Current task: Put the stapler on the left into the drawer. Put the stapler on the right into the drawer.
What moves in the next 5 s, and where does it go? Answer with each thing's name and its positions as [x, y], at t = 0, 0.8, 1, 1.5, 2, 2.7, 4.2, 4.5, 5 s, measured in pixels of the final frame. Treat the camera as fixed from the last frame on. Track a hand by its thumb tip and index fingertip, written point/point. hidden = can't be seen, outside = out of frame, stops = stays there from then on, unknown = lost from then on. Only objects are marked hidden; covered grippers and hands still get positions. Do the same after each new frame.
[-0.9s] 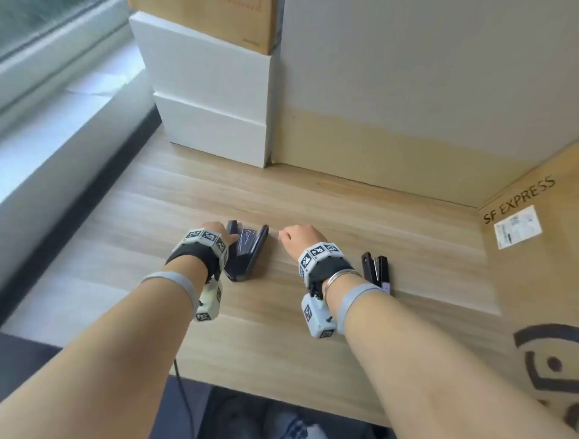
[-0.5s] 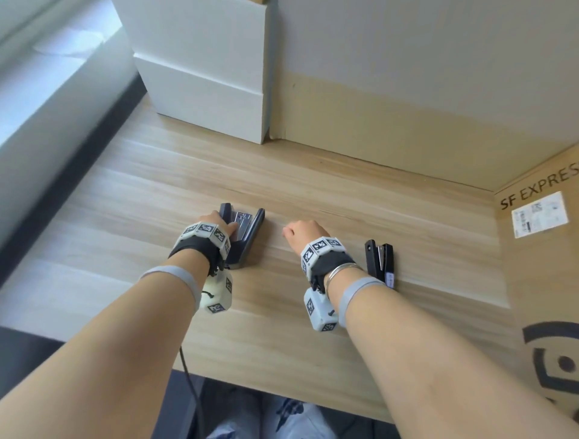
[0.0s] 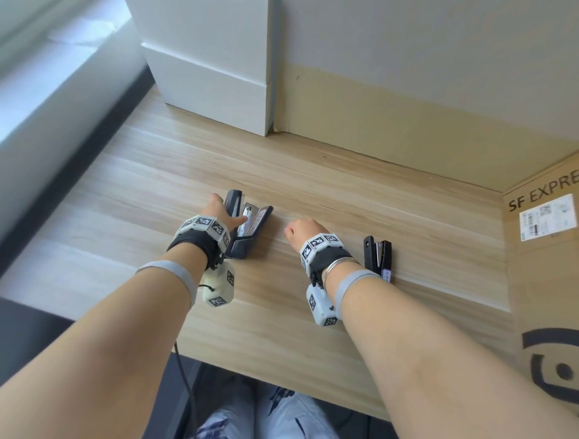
large black stapler: [246, 226] [141, 269] [80, 307] [49, 387] [100, 369] [107, 366] hidden hidden hidden
small black stapler: [378, 259] [378, 259] [378, 259] [378, 259] [378, 259] [378, 259] [376, 252] [364, 256] [255, 278]
left hand: [245, 218]/[224, 210] [140, 269]/[127, 259] [80, 307]/[65, 297] [47, 399]/[30, 390] [99, 381]/[86, 374] [108, 385]/[97, 370] [224, 259]/[226, 255] [224, 262]/[226, 259] [173, 287]/[178, 282]
right hand: [292, 226]/[298, 241] [239, 267]/[236, 259] [217, 279]/[215, 261] [176, 284]/[186, 255] [176, 283]/[186, 252] [175, 284]/[185, 254] [366, 263]/[395, 243] [363, 263]/[382, 249] [258, 289]/[283, 259]

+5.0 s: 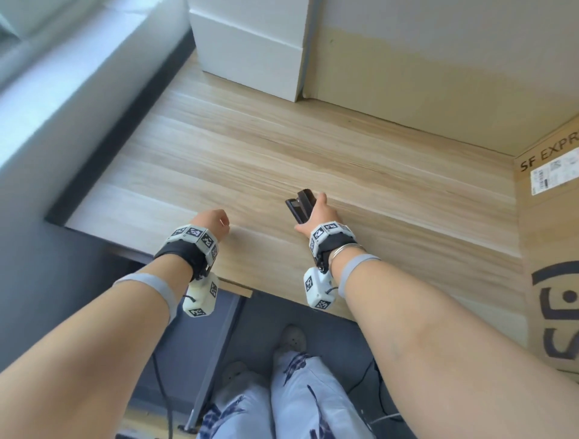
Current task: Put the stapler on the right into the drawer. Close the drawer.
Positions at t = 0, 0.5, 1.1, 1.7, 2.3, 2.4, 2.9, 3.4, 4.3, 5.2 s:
small black stapler: [302, 207] [166, 280] [169, 323] [176, 319] [128, 344] [128, 344] [128, 344] [128, 344] hidden hidden
gray drawer with wooden front: [181, 348] [181, 348] [181, 348] [181, 348] [181, 348] [181, 348] [181, 348] [172, 329] [191, 281] [189, 270]
left hand: [223, 224]/[225, 223] [130, 276]/[140, 273] [122, 325]/[132, 322] [134, 323]/[143, 320] [109, 338]/[120, 335] [98, 349]/[110, 347] outside/[104, 430] [119, 406]/[121, 410] [175, 275]/[167, 292] [186, 267]/[176, 287]
right hand: [298, 226]/[319, 202] [176, 293]/[198, 253] [185, 314]/[202, 307] [187, 321]/[206, 316] [171, 292]/[170, 297] [163, 280]/[159, 287] [228, 234]/[221, 215] stops

